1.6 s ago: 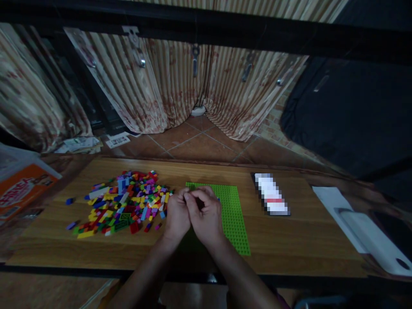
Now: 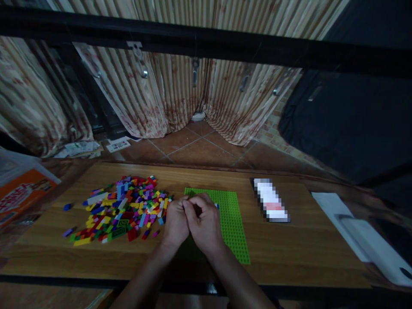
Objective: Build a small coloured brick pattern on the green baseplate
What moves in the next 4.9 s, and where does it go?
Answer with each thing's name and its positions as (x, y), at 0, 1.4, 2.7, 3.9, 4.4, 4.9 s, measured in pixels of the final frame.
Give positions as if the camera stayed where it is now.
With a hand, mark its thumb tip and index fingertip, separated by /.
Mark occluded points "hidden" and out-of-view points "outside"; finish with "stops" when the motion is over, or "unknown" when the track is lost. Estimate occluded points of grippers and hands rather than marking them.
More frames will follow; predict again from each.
left hand: (196, 204)/(196, 213) (198, 207)/(195, 218) (193, 208)/(190, 216) (143, 180)/(140, 191) (141, 183)/(137, 194) (139, 184)/(135, 195)
right hand: (187, 204)/(184, 210) (191, 203)/(188, 206) (195, 202)/(195, 209) (189, 209)/(186, 210) (168, 224)/(165, 219) (155, 240)/(150, 240)

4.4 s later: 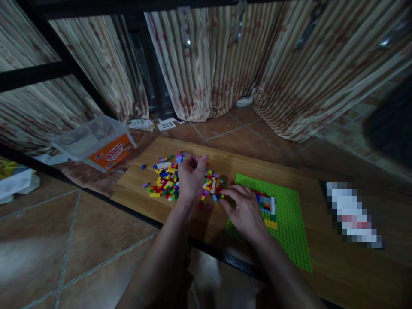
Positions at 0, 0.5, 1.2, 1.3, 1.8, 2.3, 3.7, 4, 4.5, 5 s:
small red brick: (232, 183) (232, 183) (232, 183) (232, 183) (232, 183) (232, 183) (233, 182) (257, 185) stops
left hand: (206, 156)/(201, 165) (205, 157)/(200, 166) (208, 158)/(203, 166) (210, 159)/(205, 167) (212, 159)/(207, 168) (212, 159)/(208, 167) (238, 183)/(243, 184) (262, 186)/(260, 187) (264, 185)/(259, 193) (263, 183)/(258, 193)
right hand: (222, 200)/(218, 195) (209, 210)/(204, 208) (274, 185)/(269, 183) (277, 188)/(270, 187) (270, 194)/(263, 187) (271, 194)/(264, 187) (280, 184)/(276, 180) (264, 187)/(260, 181) (261, 188)/(253, 184) (260, 188)/(253, 185)

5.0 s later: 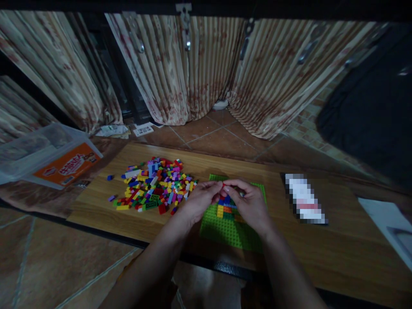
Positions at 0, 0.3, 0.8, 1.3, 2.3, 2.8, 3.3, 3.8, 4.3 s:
small red brick: (223, 184) (231, 183) (241, 190) (238, 192) stops
left hand: (227, 183)/(225, 193) (227, 184)/(228, 192) (222, 187)/(224, 193) stops
right hand: (226, 188)/(220, 185) (234, 184)/(229, 183) (245, 190)/(240, 191) (243, 193)/(237, 194) stops

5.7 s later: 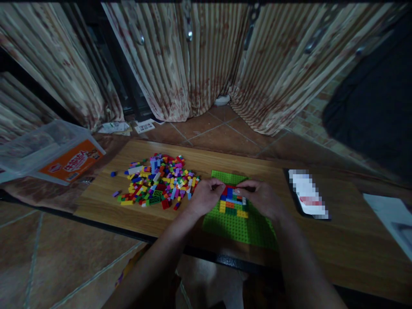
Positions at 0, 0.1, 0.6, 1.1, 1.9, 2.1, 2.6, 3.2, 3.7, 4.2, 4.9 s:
left hand: (223, 186)/(228, 190) (224, 187)/(227, 190) (221, 187)/(226, 185) (227, 190)/(231, 185) (234, 185)/(237, 189) (234, 185)/(237, 188) (233, 186)/(237, 189) (224, 184)/(231, 179) (223, 187)/(231, 181) (219, 181)/(224, 175) (186, 162)/(188, 159)
right hand: (236, 190)/(235, 190) (236, 190)/(236, 189) (241, 184)/(237, 190) (243, 185)/(237, 188) (243, 186)/(236, 189) (243, 187)/(236, 189) (242, 187)/(235, 189) (248, 188)/(242, 190) (247, 190)/(241, 191) (246, 183)/(244, 182) (192, 201)/(188, 193)

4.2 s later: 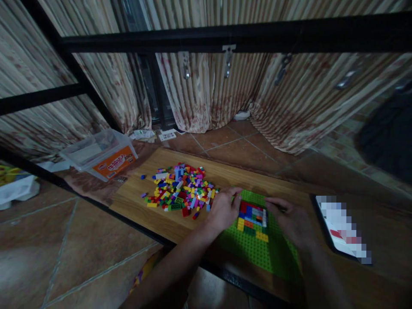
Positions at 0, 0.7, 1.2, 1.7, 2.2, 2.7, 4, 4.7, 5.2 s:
small light blue brick: (208, 208) (208, 207) (230, 204) (278, 206) (263, 212) (258, 216) stops
left hand: (240, 197)/(244, 191) (209, 174)/(211, 171) (213, 178)/(216, 176) (227, 186)/(231, 185) (231, 188)/(235, 188) (232, 191)/(237, 190) (258, 220)/(259, 222) (251, 213)/(257, 215) (213, 184)/(220, 182)
right hand: (268, 203)/(265, 201) (211, 212)/(208, 204) (231, 208)/(229, 204) (278, 209)/(275, 203) (266, 215)/(262, 210) (260, 219)/(254, 215) (263, 212)/(265, 219) (264, 211)/(267, 222) (261, 216)/(265, 224)

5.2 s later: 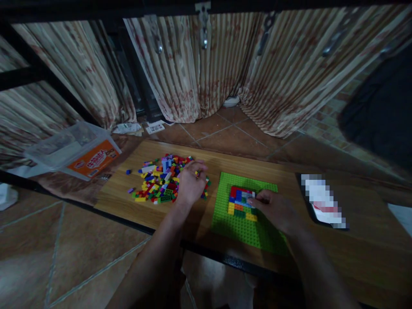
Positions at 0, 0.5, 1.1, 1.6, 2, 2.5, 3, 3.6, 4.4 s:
red square brick: (177, 203) (177, 203) (177, 203) (199, 191) (220, 181) (239, 188) (244, 199) (244, 200) hidden
left hand: (201, 172)/(208, 170) (192, 186)/(202, 185) (170, 169)/(180, 163) (171, 168)/(178, 164) (201, 181)/(206, 173) (240, 196)/(245, 187) (245, 205)/(250, 198) (244, 206)/(249, 195) (249, 220)/(248, 200)
right hand: (250, 199)/(254, 206) (250, 199)/(254, 209) (184, 208)/(180, 201) (173, 205)/(173, 201) (221, 181)/(219, 175) (243, 187)/(240, 183) (273, 179)/(271, 178) (272, 181)/(268, 179) (254, 187)/(254, 182)

